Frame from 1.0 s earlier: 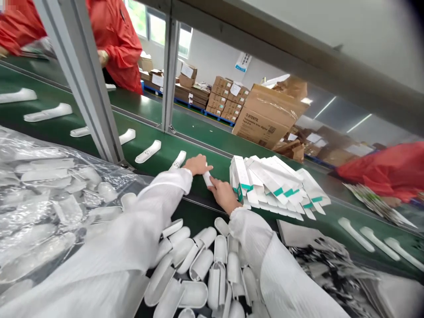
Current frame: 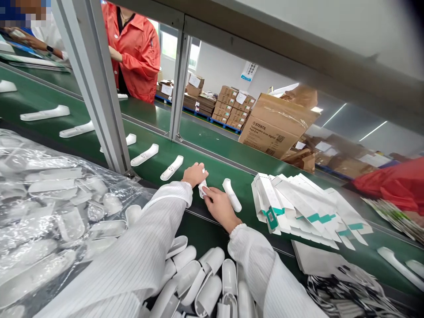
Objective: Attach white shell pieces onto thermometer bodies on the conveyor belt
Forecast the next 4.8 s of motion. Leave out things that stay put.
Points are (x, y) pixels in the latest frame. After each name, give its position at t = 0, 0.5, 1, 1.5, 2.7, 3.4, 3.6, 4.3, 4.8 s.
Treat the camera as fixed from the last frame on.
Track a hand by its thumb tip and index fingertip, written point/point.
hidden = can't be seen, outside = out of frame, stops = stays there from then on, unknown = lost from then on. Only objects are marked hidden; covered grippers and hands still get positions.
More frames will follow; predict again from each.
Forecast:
white thermometer body: (202, 185) (214, 190) (226, 193) (368, 239) stops
white thermometer body: (172, 168) (172, 168) (172, 168) (172, 168) (235, 190) (330, 222) stops
white thermometer body: (144, 155) (144, 155) (144, 155) (144, 155) (144, 155) (218, 179) (221, 181) (236, 186) (243, 189)
white shell piece: (204, 193) (216, 197) (224, 200) hidden hidden hidden hidden hidden hidden
white shell piece: hidden hidden hidden hidden hidden (281, 279) (281, 279) (282, 272) (239, 203)
white and teal flat cartons: (306, 208) (306, 208) (306, 208) (306, 208) (306, 208) (385, 230) (389, 231) outside outside
left hand: (206, 171)/(203, 170) (214, 174)/(211, 173) (222, 177)/(219, 177) (228, 174)/(223, 168) (222, 176)/(216, 175) (211, 175)/(208, 165) (215, 175)/(212, 164) (225, 174)/(221, 169) (230, 178)/(225, 173)
right hand: (207, 196)/(201, 188) (215, 199)/(212, 193) (223, 205)/(223, 196) (227, 224)/(218, 210) (221, 201)/(221, 190) (315, 215)/(317, 206) (313, 211)/(316, 202) (297, 267)/(288, 256) (242, 206)/(247, 201)

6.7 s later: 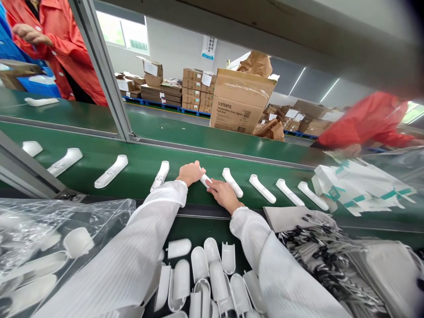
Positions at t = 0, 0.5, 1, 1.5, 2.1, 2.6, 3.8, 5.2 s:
white thermometer body: (205, 179) (306, 210) stops
white thermometer body: (160, 175) (171, 180) (182, 185) (190, 183) (243, 199) stops
white thermometer body: (111, 171) (111, 171) (111, 171) (111, 171) (147, 184) (153, 186) (189, 197) (189, 197)
white thermometer body: (65, 162) (65, 162) (65, 162) (65, 162) (65, 162) (65, 162) (132, 186) (174, 188)
white thermometer body: (31, 148) (31, 148) (31, 148) (31, 148) (31, 148) (31, 148) (31, 148) (132, 183)
white shell piece: (229, 258) (229, 253) (190, 188) (197, 186) hidden hidden hidden hidden
white shell piece: hidden hidden hidden hidden (143, 251) (143, 251) (149, 242) hidden
white shell piece: hidden hidden hidden hidden (118, 251) (118, 251) (118, 251) (122, 236)
left hand: (204, 169)/(198, 169) (179, 167)/(173, 167) (185, 170)/(182, 170) (197, 172)/(190, 171) (170, 169)/(166, 164) (171, 169)/(165, 169) (161, 167)/(159, 164) (161, 164)/(155, 161)
right hand: (209, 190)/(205, 182) (233, 247)/(237, 253) (191, 190)/(187, 182) (195, 196)/(192, 189) (186, 243)/(177, 235) (180, 243)/(172, 233) (156, 244)/(147, 236) (136, 243)/(139, 231)

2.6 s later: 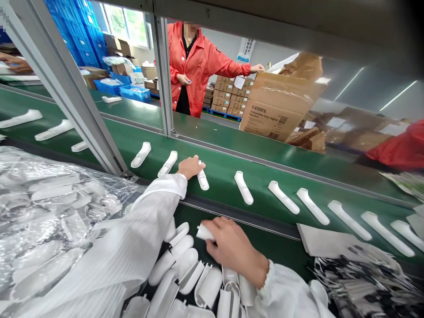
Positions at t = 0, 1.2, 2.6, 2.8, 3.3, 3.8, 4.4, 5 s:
white thermometer body: (202, 177) (250, 193) stops
white thermometer body: (168, 164) (183, 174) (313, 210) stops
white thermometer body: (140, 155) (140, 155) (181, 171) (185, 172) (195, 172) (278, 196) stops
white thermometer body: hidden (124, 152) (124, 152) (124, 152) (124, 152) (164, 152) (180, 172) (191, 177)
white shell piece: (180, 233) (184, 226) hidden hidden hidden hidden hidden hidden
white shell piece: (170, 230) (170, 230) (170, 215) (192, 190) (199, 179) hidden hidden hidden
white shell piece: hidden hidden hidden hidden hidden (232, 264) (192, 174) (194, 183)
left hand: (202, 164)/(197, 163) (195, 161)/(192, 158) (195, 158)/(189, 154) (194, 162)/(190, 160) (202, 163)/(198, 164) (176, 152)/(163, 147) (182, 160)/(178, 161) (190, 154)/(182, 155)
right hand: (210, 234)/(203, 223) (191, 229)/(183, 220) (175, 224)/(177, 214) (192, 197)/(193, 188) (198, 188)/(198, 181) (236, 256)/(225, 255) (195, 179)/(190, 172) (202, 187)/(196, 181)

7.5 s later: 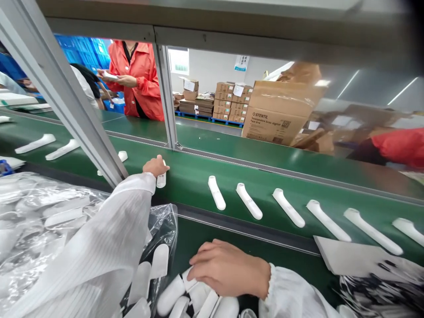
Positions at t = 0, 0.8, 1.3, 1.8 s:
white thermometer body: (161, 175) (183, 182) (196, 185) (203, 185)
white shell piece: (191, 278) (188, 190) (200, 189) hidden
left hand: (169, 167)/(162, 163) (188, 172)/(183, 171) (197, 172)/(193, 172) unknown
right hand: (198, 281)/(188, 287) (191, 194)/(188, 187) (199, 195)/(198, 186) (199, 297)/(191, 294)

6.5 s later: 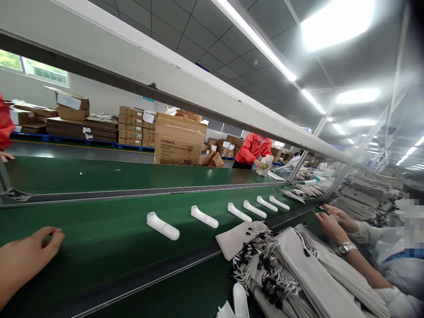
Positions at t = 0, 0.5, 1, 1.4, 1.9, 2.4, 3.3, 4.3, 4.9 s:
white thermometer body: hidden outside (3, 270) (31, 279) (40, 282) (55, 262) (203, 242) stops
white thermometer body: hidden outside outside outside outside outside (27, 270) (36, 281) (63, 258)
white shell piece: hidden hidden outside (87, 270) (73, 279) hidden hidden hidden hidden
white shell piece: hidden hidden hidden hidden hidden hidden (234, 316) (76, 275) hidden

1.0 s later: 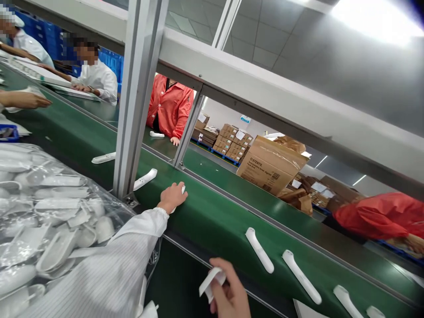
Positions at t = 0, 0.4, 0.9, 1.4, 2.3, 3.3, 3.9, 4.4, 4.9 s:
white thermometer body: (179, 194) (184, 207) (191, 212) (201, 207) (337, 287) stops
white thermometer body: (144, 179) (144, 179) (144, 179) (144, 179) (187, 201) (195, 211) (205, 208) (281, 258) (294, 270)
white thermometer body: (104, 158) (104, 158) (104, 158) (104, 158) (104, 158) (104, 158) (104, 158) (186, 199) (190, 202)
white shell piece: (212, 283) (205, 222) (193, 221) hidden hidden hidden hidden hidden hidden
white shell piece: hidden hidden hidden hidden outside (196, 220) hidden hidden hidden
left hand: (185, 192)/(183, 186) (187, 194)/(187, 188) (195, 199)/(192, 196) (195, 183)/(188, 178) (190, 189)/(182, 187) (199, 199)/(192, 197) (191, 182)/(185, 178) (188, 184)/(182, 181) unknown
right hand: (212, 270)/(211, 259) (203, 221)/(202, 213) (191, 225)/(191, 212) (202, 218)/(206, 208) outside (194, 228)/(192, 217) (200, 218)/(208, 211) (276, 262)/(277, 255) outside

